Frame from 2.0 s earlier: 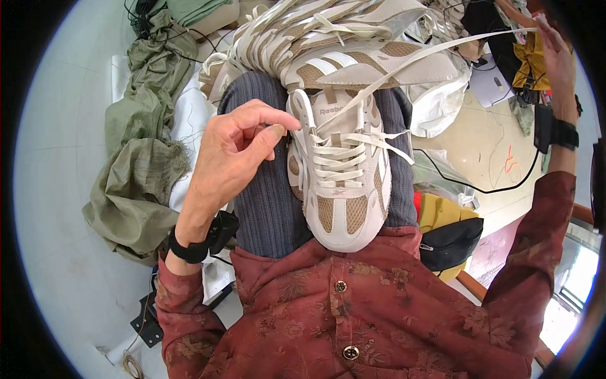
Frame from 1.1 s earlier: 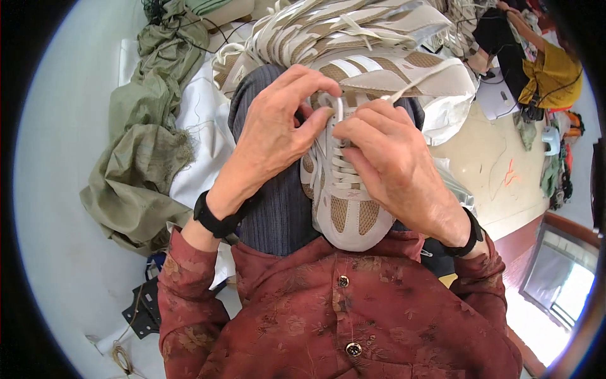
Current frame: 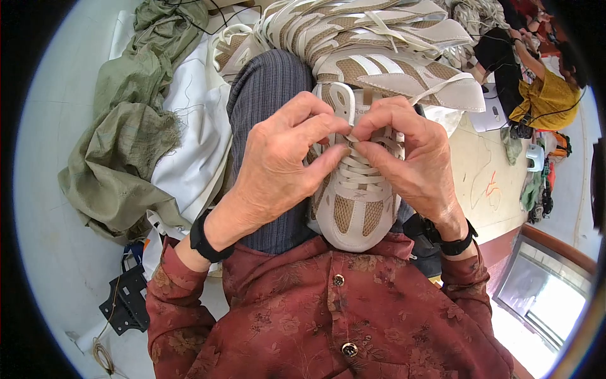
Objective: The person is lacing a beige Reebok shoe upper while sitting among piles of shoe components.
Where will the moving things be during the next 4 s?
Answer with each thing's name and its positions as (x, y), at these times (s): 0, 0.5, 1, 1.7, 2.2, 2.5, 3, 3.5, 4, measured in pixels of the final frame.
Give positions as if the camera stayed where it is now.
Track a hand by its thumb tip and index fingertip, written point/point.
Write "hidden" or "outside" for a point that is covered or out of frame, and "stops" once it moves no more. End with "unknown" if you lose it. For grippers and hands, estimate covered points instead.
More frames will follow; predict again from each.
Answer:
beige Reebok shoe upper: (356, 174) (360, 176) (362, 173) (373, 175) (367, 178) (371, 178) (369, 177) (369, 177) (365, 172)
flat cream shoelace: (356, 157) (360, 157) (363, 153) (382, 152) (375, 159) (378, 159) (376, 160) (377, 160) (364, 152)
left hand: (333, 146)/(343, 128) (337, 142)/(340, 131) (334, 130)/(323, 132) (373, 130)/(382, 124) (367, 141)/(373, 133) (373, 141)/(370, 138) (368, 144)/(376, 135) (370, 144)/(378, 136) (335, 109)/(336, 109)
right hand: (367, 147)/(364, 134) (371, 140)/(369, 125) (391, 132)/(386, 110) (418, 153)/(422, 146) (393, 156)/(393, 155) (396, 158)/(402, 154) (395, 157)/(403, 152) (391, 152)/(398, 147) (399, 155)/(406, 150)

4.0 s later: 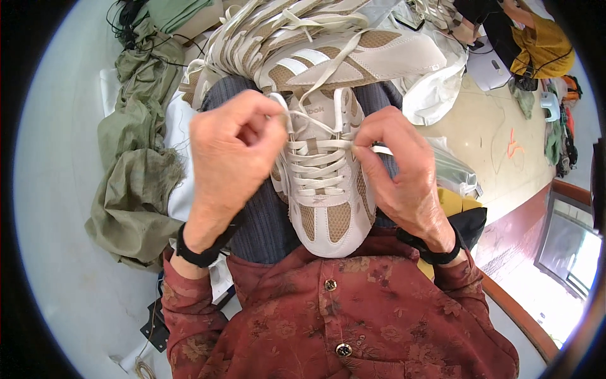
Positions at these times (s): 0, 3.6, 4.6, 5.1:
beige Reebok shoe upper: (324, 176) (250, 253) (325, 168) (323, 172)
flat cream shoelace: (318, 155) (241, 226) (322, 143) (317, 147)
right hand: (362, 148)/(366, 141) (520, 112)/(499, 70) (445, 131)/(441, 127) (406, 119)/(402, 122)

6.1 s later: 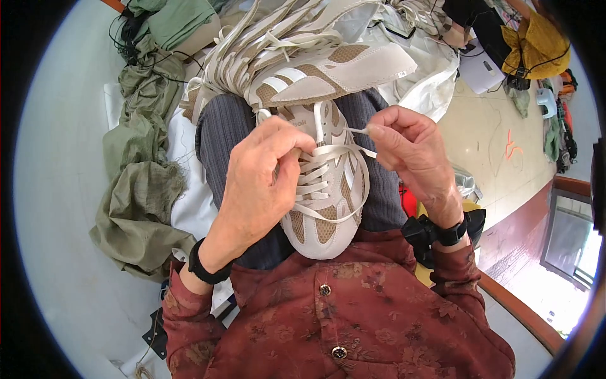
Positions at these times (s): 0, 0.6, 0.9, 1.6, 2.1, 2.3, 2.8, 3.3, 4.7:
left hand: (291, 151)/(306, 146) (301, 139)/(312, 125) (308, 143)/(318, 124) (308, 136)/(316, 128) (143, 110)/(145, 106) (134, 125)/(135, 122) (143, 134)/(144, 131) (156, 135)/(158, 133) (152, 137)/(155, 134)
right hand: (377, 130)/(370, 129) (348, 133)/(349, 129) (341, 143)/(344, 138) (340, 132)/(346, 126) (372, 150)/(364, 141) (368, 154)/(360, 143) (358, 169)/(357, 162) (355, 152)/(358, 144) (338, 136)/(333, 130)

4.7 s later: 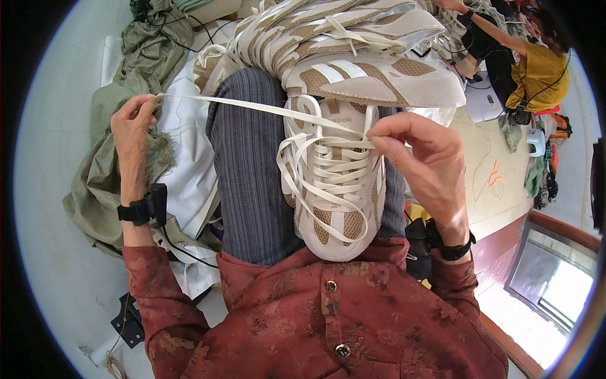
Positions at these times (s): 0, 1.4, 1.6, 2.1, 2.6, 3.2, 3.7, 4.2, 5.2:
left hand: (152, 100)/(155, 97) (146, 114)/(148, 111) (222, 111)/(227, 111) (300, 139)/(297, 142) (302, 136)/(296, 136) (303, 149)/(308, 148) (290, 143)/(290, 153) (301, 138)/(302, 146) (287, 134)/(282, 131)
right hand: (379, 143)/(375, 136) (389, 139)/(384, 128) (365, 148)/(360, 133) (339, 126)/(333, 118) (332, 130)/(336, 127) (393, 59)/(395, 67) (514, 34)/(504, 31) (559, 60)/(553, 51) (431, 154)/(424, 147)

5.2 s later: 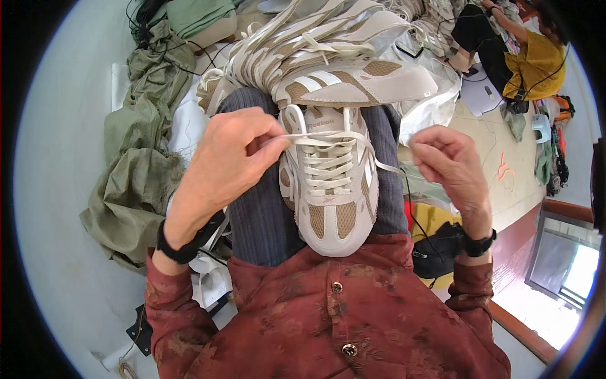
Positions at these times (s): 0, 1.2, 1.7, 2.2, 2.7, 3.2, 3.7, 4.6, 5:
right hand: (419, 146)/(412, 141) (371, 120)/(366, 124) (374, 121)/(375, 119) (367, 127)/(373, 125) (365, 125)/(370, 124) (361, 128)/(365, 128) (361, 129)/(365, 129) (330, 122)/(322, 113) (345, 117)/(348, 116)

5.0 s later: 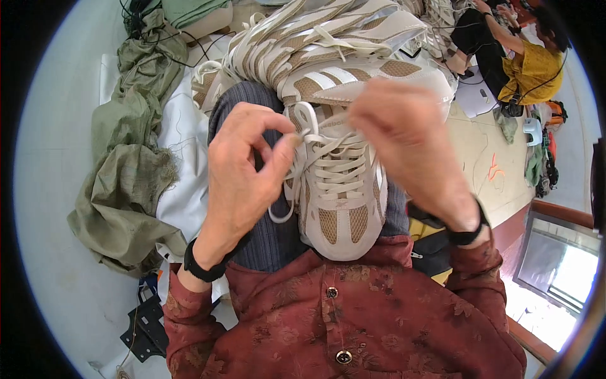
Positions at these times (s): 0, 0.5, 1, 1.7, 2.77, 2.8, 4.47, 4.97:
left hand: (292, 144)/(287, 132) (321, 152)/(325, 142) (316, 157)/(318, 140) (289, 141)/(283, 153) (336, 124)/(347, 114) (337, 125)/(348, 114) (224, 106)/(228, 105) (199, 114)/(199, 115)
right hand: (359, 120)/(362, 118) (399, 90)/(392, 104) (405, 96)/(393, 110) (508, 53)/(490, 43) (389, 142)/(385, 135) (386, 142)/(382, 135) (395, 163)/(390, 159) (418, 140)/(385, 148)

